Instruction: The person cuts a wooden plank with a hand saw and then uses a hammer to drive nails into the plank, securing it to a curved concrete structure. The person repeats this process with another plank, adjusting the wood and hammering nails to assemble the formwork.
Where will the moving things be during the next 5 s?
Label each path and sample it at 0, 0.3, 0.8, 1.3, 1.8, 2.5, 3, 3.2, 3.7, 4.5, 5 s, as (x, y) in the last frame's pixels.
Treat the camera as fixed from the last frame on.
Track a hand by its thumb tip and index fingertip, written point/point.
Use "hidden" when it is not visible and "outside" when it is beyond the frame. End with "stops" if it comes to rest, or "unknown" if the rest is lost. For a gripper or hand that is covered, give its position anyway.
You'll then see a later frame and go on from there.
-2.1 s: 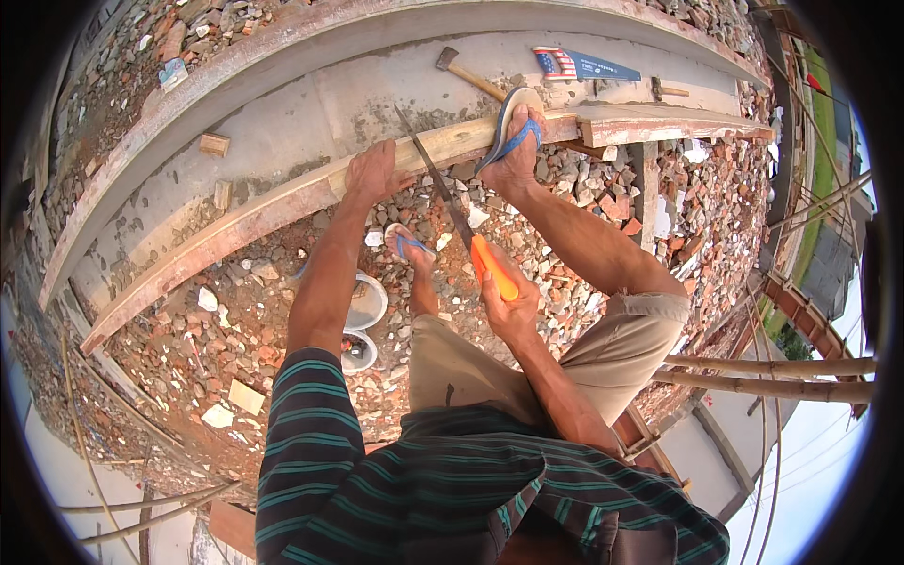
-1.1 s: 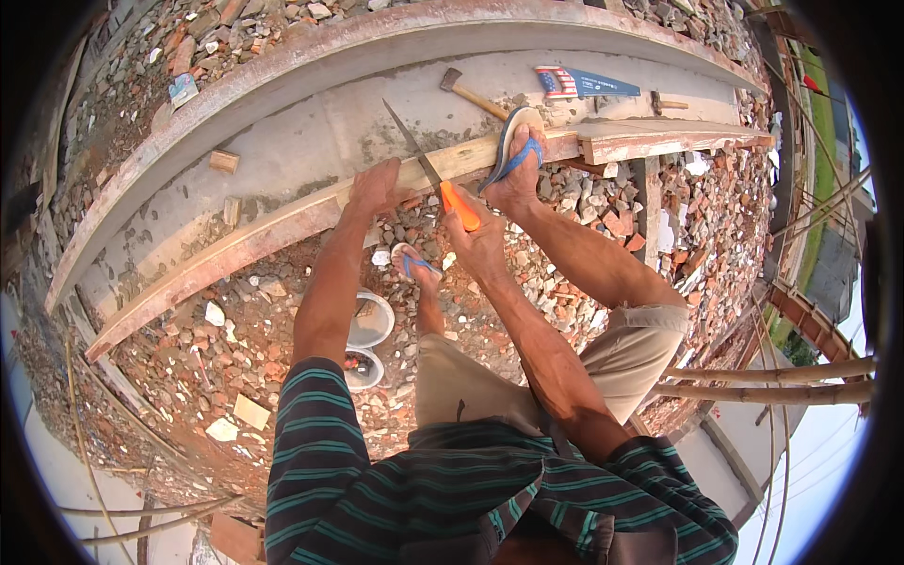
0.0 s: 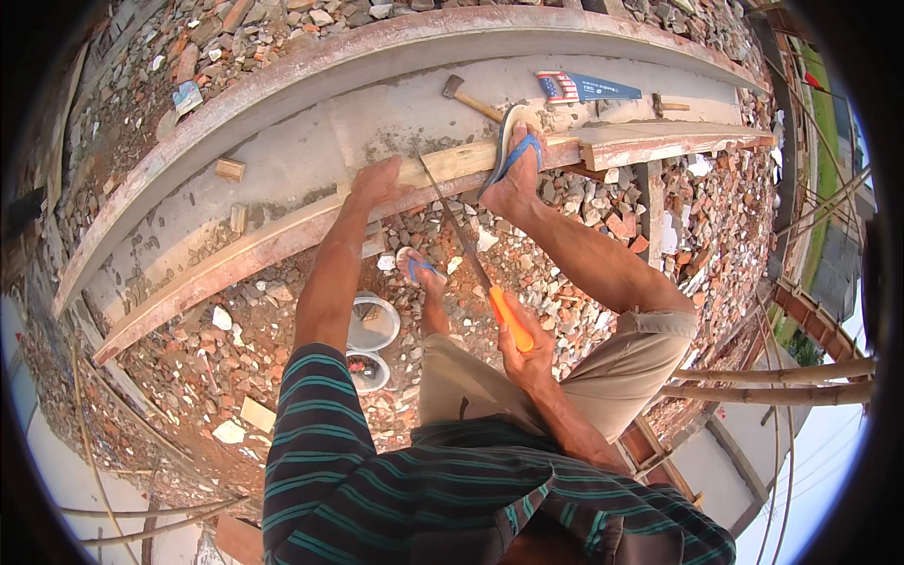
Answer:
hand saw with orange handle: (477, 268) (451, 214) (473, 269) (475, 278) (454, 229) (472, 263) (480, 281) (431, 165) (428, 158) (430, 164) (439, 181)
left hand: (411, 190)/(393, 170) (412, 190)/(397, 168) (411, 192)/(394, 170) (411, 189)/(393, 168) (413, 193)/(398, 169) (413, 189)/(400, 165) (411, 190)/(396, 168) (413, 191)/(401, 166) (411, 186)/(400, 165) (409, 182)/(396, 159) (410, 176)/(395, 152)
right hand: (504, 319)/(507, 293) (464, 260)/(467, 236) (493, 323)/(497, 295) (498, 337)/(503, 308) (472, 284)/(475, 257) (493, 320)/(495, 294) (496, 334)/(501, 307) (441, 210)/(444, 192) (441, 197)/(443, 181) (440, 194)/(442, 173) (455, 227)/(460, 205)

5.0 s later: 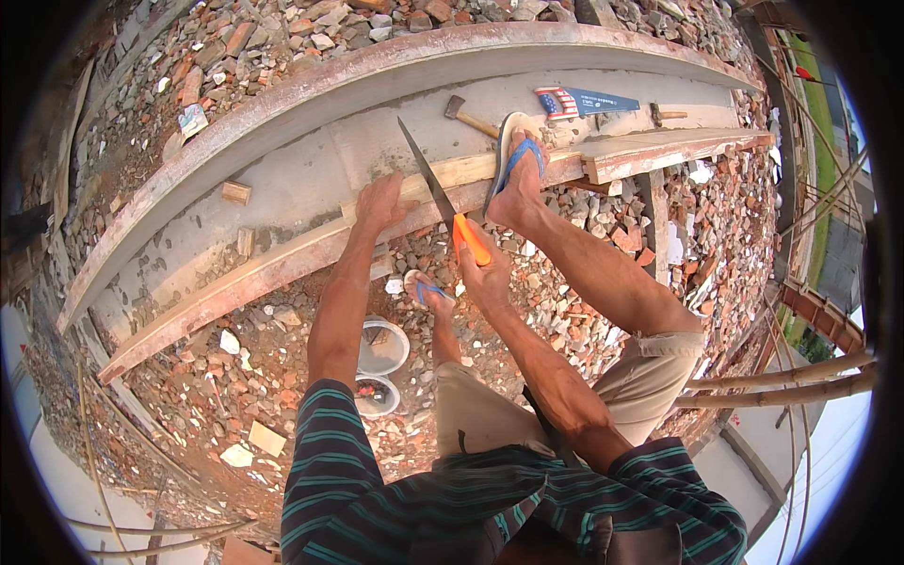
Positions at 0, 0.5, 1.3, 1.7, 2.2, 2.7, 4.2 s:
hand saw with orange handle: (444, 202) (579, 206) (525, 251) (350, 173) (371, 156) (371, 156) hidden
short pale wooden block: (387, 198) (368, 266) (416, 359) (462, 416) (496, 436) hidden (516, 183)
left hand: (415, 197)/(399, 174) (360, 234)/(349, 232) (379, 353)/(388, 337) (431, 411)/(447, 396) (506, 440)/(495, 429) (538, 460)/(527, 447) (530, 174)/(513, 151)
right hand: (462, 246)/(466, 223) (634, 338)/(650, 299) (593, 370)/(595, 339) (401, 251)/(377, 224) (586, 358)/(588, 335) (641, 398)/(636, 397) (491, 96)/(483, 88)

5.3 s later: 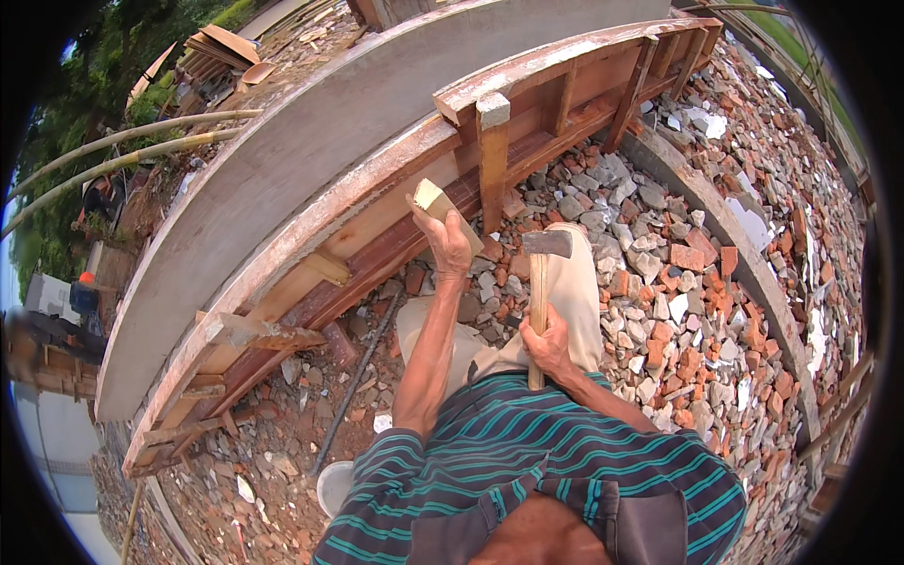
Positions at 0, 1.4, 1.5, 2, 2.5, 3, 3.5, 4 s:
short pale wooden block: (448, 216) (457, 172) (457, 171) (444, 189) (444, 189) (445, 187) stops
hatchet hammer with wooden handle: (540, 294) (535, 293) (530, 291) (523, 291) (509, 280) (463, 250) (460, 257) (477, 210)
left hand: (454, 208)/(410, 197) (473, 177)/(444, 164) (473, 178)/(443, 168) (458, 188)/(431, 186) (456, 186)/(438, 185) (459, 185)/(451, 186) (465, 182)/(451, 187) (467, 180)/(458, 185)
right hand: (521, 323)/(526, 311) (521, 315)/(525, 310) (518, 317)/(522, 313) (515, 319)/(520, 312) (513, 313)/(519, 298) (514, 256)/(474, 236) (508, 249)/(468, 232) (521, 221)/(481, 195)

